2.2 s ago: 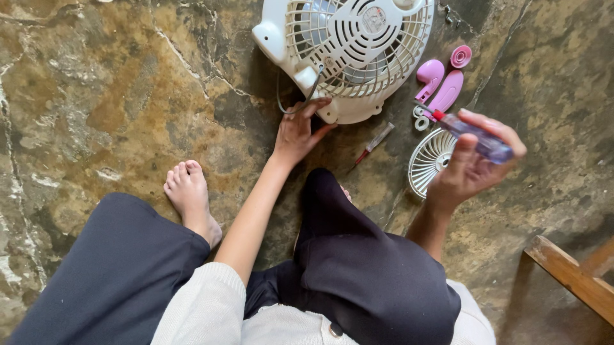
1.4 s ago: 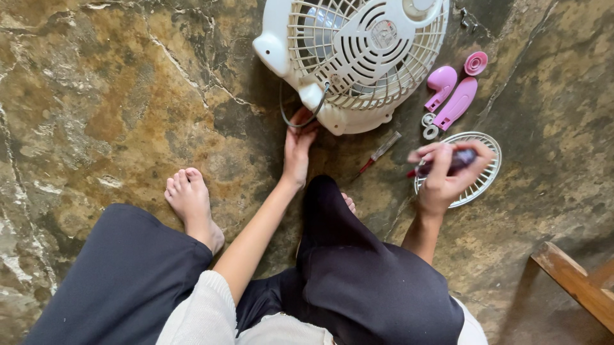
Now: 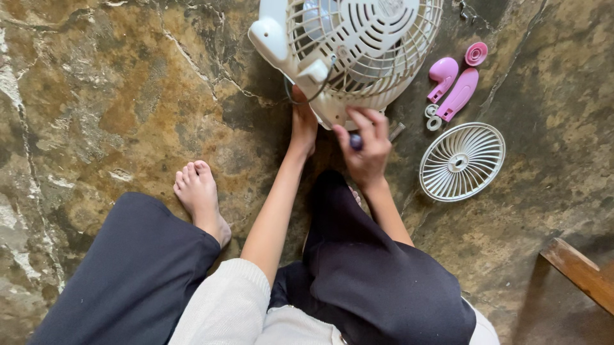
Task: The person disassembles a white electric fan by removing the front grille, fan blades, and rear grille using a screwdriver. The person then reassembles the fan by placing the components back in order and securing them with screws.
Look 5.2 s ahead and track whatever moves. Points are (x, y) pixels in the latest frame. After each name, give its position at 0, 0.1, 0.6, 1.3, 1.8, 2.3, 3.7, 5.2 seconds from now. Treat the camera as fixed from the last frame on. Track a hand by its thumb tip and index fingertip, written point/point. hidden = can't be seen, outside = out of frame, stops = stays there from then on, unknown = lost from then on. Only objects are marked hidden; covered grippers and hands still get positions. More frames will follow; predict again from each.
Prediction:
white fan rear grille with motor and blades: (349, 38) (349, 41) (353, 43) (355, 46) (358, 51) (359, 53) (403, 28) (328, 39)
white fan front housing with spokes: hidden hidden hidden hidden hidden hidden (362, 107) (430, 125)
purple-handled screwdriver with red collar: (356, 143) (377, 145) (362, 170) (360, 165) (371, 162) (371, 163) (431, 122) (409, 110)
left hand: (299, 92)/(310, 79) (298, 92)/(308, 78) (309, 95)/(313, 83) (307, 102)/(311, 110) (330, 117)/(316, 109) (332, 117)/(324, 115) outside/(318, 0) outside
right hand: (336, 127)/(351, 110) (359, 126)/(367, 116) (362, 138)/(362, 122) (358, 130)/(366, 119) (364, 128)/(369, 116) (363, 130)/(368, 121) (465, 71)/(454, 68) (398, 88)/(412, 56)

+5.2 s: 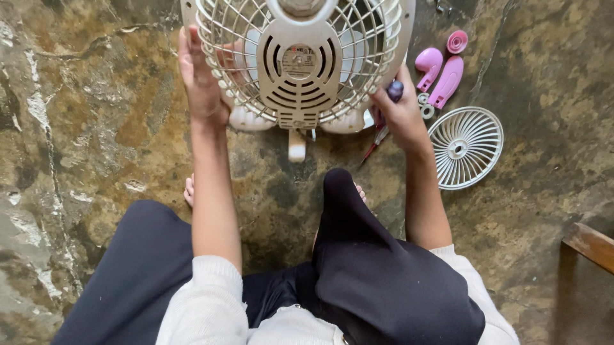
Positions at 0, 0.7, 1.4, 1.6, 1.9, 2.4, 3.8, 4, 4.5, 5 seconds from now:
white fan rear grille with motor and blades: (299, 53) (300, 62) (353, 76) (356, 70) (354, 70) (353, 68) (351, 72) (352, 72) (351, 70) (350, 66)
purple-handled screwdriver with red collar: (388, 105) (395, 87) (438, 120) (459, 106) (460, 82) (450, 183) (384, 164) (379, 163) (381, 172) (371, 163)
left hand: (190, 36)/(208, 19) (235, 73)/(222, 79) (356, 150)/(346, 145) (363, 169)/(353, 149) (256, 20)/(254, 10) (260, 61)/(268, 79) (253, 62)/(266, 83) (255, 62)/(268, 84) (253, 60)/(265, 78) (245, 63)/(262, 64)
right hand: (372, 87)/(382, 56) (384, 69)/(382, 50) (441, 80)/(432, 76) (456, 83)/(451, 74) (441, 58)/(456, 28) (550, 201)/(481, 195) (352, 158)/(354, 157) (350, 154)/(357, 157) (369, 161)/(361, 155) (363, 149)/(356, 156)

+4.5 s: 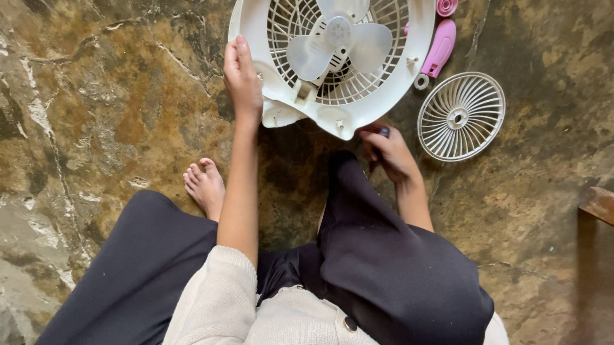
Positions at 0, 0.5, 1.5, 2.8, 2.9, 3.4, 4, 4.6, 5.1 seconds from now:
purple-handled screwdriver with red collar: (378, 146) (366, 136) (377, 129) (375, 118) (386, 116) (390, 121) (384, 125) (381, 125) (420, 139)
left hand: (239, 40)/(253, 59) (231, 45)/(249, 45) (235, 51)/(237, 42) (244, 76)/(247, 62) (244, 76)/(247, 63) (243, 76)/(247, 64) (245, 79)/(249, 65) (247, 77)/(261, 61) (249, 71)/(248, 60)
right hand: (365, 135)/(357, 131) (357, 123)/(351, 130) (349, 131)/(352, 127) (365, 111)/(375, 109) (370, 102)/(378, 106) (367, 112)/(372, 109) (367, 117)/(365, 110) (368, 118)/(369, 111) (489, 146)/(444, 157)

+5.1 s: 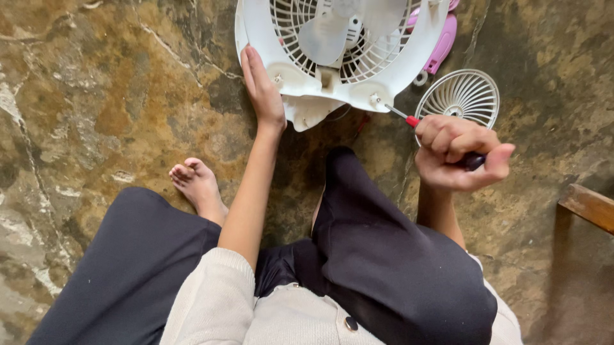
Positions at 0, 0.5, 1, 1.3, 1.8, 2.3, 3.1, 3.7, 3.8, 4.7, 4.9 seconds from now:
white fan rear grille with motor and blades: (345, 29) (346, 26) (345, 21) (344, 20) (341, 21) (342, 19) (348, 14) outside outside outside outside
purple-handled screwdriver with red collar: (437, 138) (435, 131) (450, 115) (450, 108) (448, 108) (446, 106) (479, 126) (505, 120) (497, 140) (330, 113) (334, 116)
left hand: (249, 53)/(247, 40) (248, 53)/(258, 36) (246, 53)/(253, 36) (246, 54)/(252, 40) (243, 52)/(262, 38) (243, 50)/(266, 37) (424, 76)/(406, 26) outside outside (188, 5)/outside (214, 19)/outside
right hand: (513, 151)/(460, 158) (507, 138)/(458, 149) (538, 115)/(494, 128) (537, 102)/(499, 118) (526, 95)/(496, 114) (520, 96)/(491, 114) (478, 131)/(490, 129) (512, 150)/(511, 134) (494, 164)/(500, 147) (331, 129)/(331, 98) (337, 133)/(334, 103)

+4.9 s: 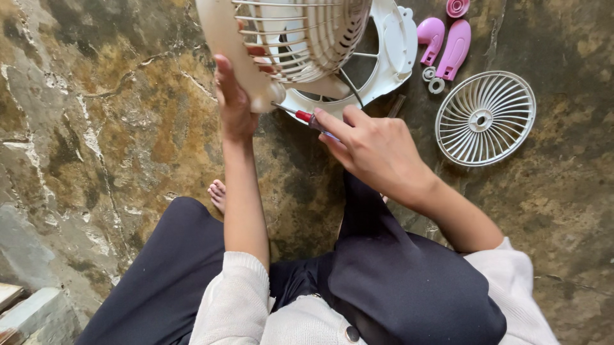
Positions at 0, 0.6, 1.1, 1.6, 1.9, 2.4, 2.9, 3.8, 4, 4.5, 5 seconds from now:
white fan rear grille with motor and blades: (288, 40) (310, 40) (322, 43) (326, 44) (326, 44) (319, 41) (319, 41) (302, 37) (299, 37) (294, 36) (290, 38)
purple-handled screwdriver with red collar: (320, 126) (331, 116) (343, 115) (350, 112) (350, 113) (340, 111) (342, 109) (329, 101) (331, 104) (321, 104) (325, 96)
left hand: (219, 65)/(247, 28) (245, 65)/(277, 42) (266, 64)/(300, 48) (275, 61)/(307, 47) (277, 59)/(308, 48) (266, 56)/(299, 41) (266, 53)/(298, 38) (247, 46)/(276, 36) (246, 45)/(274, 34) (232, 49)/(263, 37) (230, 49)/(261, 32)
right hand: (326, 140)/(320, 115) (335, 128)/(327, 94) (365, 131)/(332, 109) (358, 128)/(358, 105) (361, 123)/(356, 94) (352, 121)/(344, 104) (361, 122)/(345, 101) (338, 108)/(316, 93) (333, 121)/(330, 73) (336, 107)/(320, 94) (348, 106)/(314, 85)

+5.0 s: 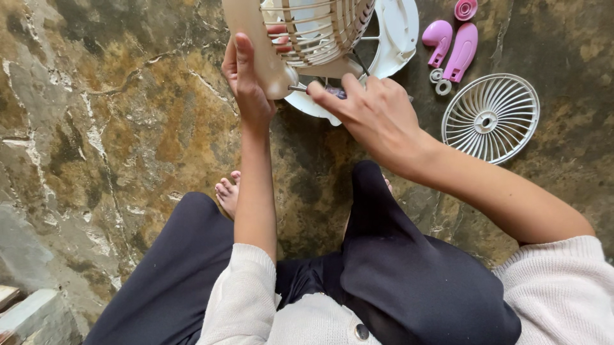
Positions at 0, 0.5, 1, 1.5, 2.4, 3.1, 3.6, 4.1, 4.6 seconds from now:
white fan rear grille with motor and blades: (297, 34) (304, 32) (298, 31) (294, 33) (324, 14) (325, 16) (344, 20) (321, 13) (280, 15)
white fan front housing with spokes: (369, 50) (369, 50) (369, 50) (369, 50) (369, 50) (369, 50) (289, 17) (324, 47) (342, 34)
purple-handled screwdriver with red collar: (331, 92) (329, 91) (322, 90) (321, 85) (330, 91) (329, 98) (328, 106) (331, 83) (390, 91)
left hand: (238, 44)/(268, 28) (269, 60)/(264, 75) (262, 55)/(254, 66) (261, 56)/(256, 73) (280, 52)/(265, 65) (282, 58)/(267, 68) (293, 66)/(275, 72) (297, 52)/(289, 50) (238, 43)/(250, 53)
right hand: (354, 103)/(320, 81) (348, 105)/(324, 74) (334, 104)/(338, 84) (353, 106)/(339, 74) (339, 93)/(328, 84) (331, 113)/(334, 93) (326, 113)/(326, 107) (333, 98)/(333, 74) (376, 95)/(387, 84)

